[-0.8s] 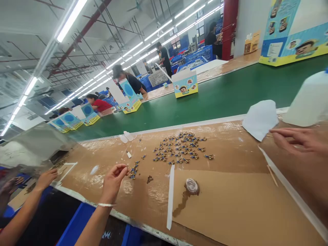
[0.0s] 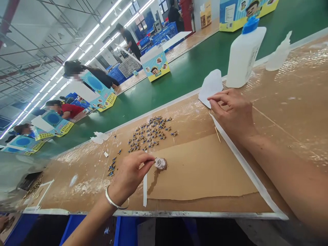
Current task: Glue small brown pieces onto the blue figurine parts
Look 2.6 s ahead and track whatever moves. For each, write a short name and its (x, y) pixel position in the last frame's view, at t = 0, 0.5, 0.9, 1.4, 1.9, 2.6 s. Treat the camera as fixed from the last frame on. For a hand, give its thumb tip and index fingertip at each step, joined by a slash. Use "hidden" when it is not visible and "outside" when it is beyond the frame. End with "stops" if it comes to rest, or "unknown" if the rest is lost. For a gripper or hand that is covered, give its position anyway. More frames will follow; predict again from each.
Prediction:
small blue and gold figurine part: (155, 161) (157, 160) (157, 161) (154, 161) (128, 181) (153, 159)
left hand: (152, 161)/(155, 162) (156, 159)/(158, 160) (156, 159)/(159, 161) (153, 164)/(154, 163) (125, 183)/(127, 179) (152, 159)/(155, 162)

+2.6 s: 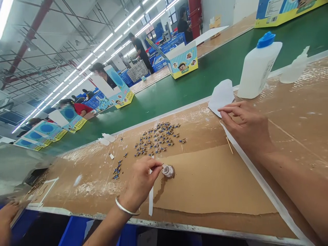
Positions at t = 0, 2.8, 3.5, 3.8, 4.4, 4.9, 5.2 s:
small blue and gold figurine part: (162, 166) (122, 176) (118, 177) (117, 177) (114, 183) (116, 194) (114, 197)
small round brown piece: hidden hidden hidden (128, 178) (121, 194) stops
left hand: (160, 166)/(163, 168) (119, 178)/(123, 176) (116, 180)/(119, 177) (115, 180)/(117, 177) (113, 187)/(115, 183) (114, 198)/(115, 194) (112, 202)/(113, 197)
right hand: (223, 112)/(220, 110) (134, 200)/(129, 206) (135, 185)/(134, 189) (133, 183)/(133, 186) (137, 200)/(135, 205) (131, 207)/(130, 211) (128, 208)/(127, 211)

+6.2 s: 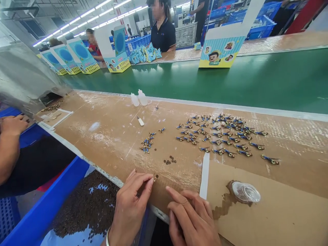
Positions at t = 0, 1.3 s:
right hand: (177, 207)/(171, 209) (187, 216)/(178, 218)

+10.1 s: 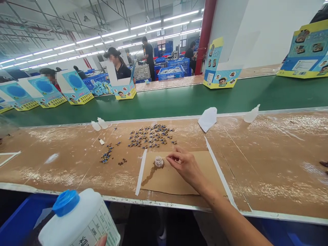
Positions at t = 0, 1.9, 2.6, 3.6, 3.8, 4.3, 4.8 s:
large white glue bottle with blue cap: hidden hidden (126, 205) (135, 185) (134, 183) (135, 181) (138, 178)
wooden toothpick: (173, 159) hidden hidden (173, 182) stops
right hand: (167, 157)/(170, 159) (173, 162)/(166, 157) (173, 195)/(167, 177) (179, 190)/(171, 184) stops

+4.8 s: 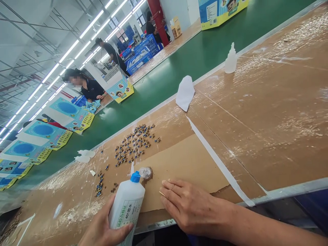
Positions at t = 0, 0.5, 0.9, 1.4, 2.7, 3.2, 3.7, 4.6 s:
large white glue bottle with blue cap: (127, 207) (126, 207) (125, 206) (125, 206) (123, 204) (122, 204) (97, 199) (198, 76)
left hand: (131, 217)/(126, 192) (131, 219)/(126, 190) (126, 220)/(122, 191) (129, 219)/(123, 191) (125, 220)/(125, 192) (127, 216)/(123, 192) (107, 200)/(99, 191) (202, 69)/(198, 67)

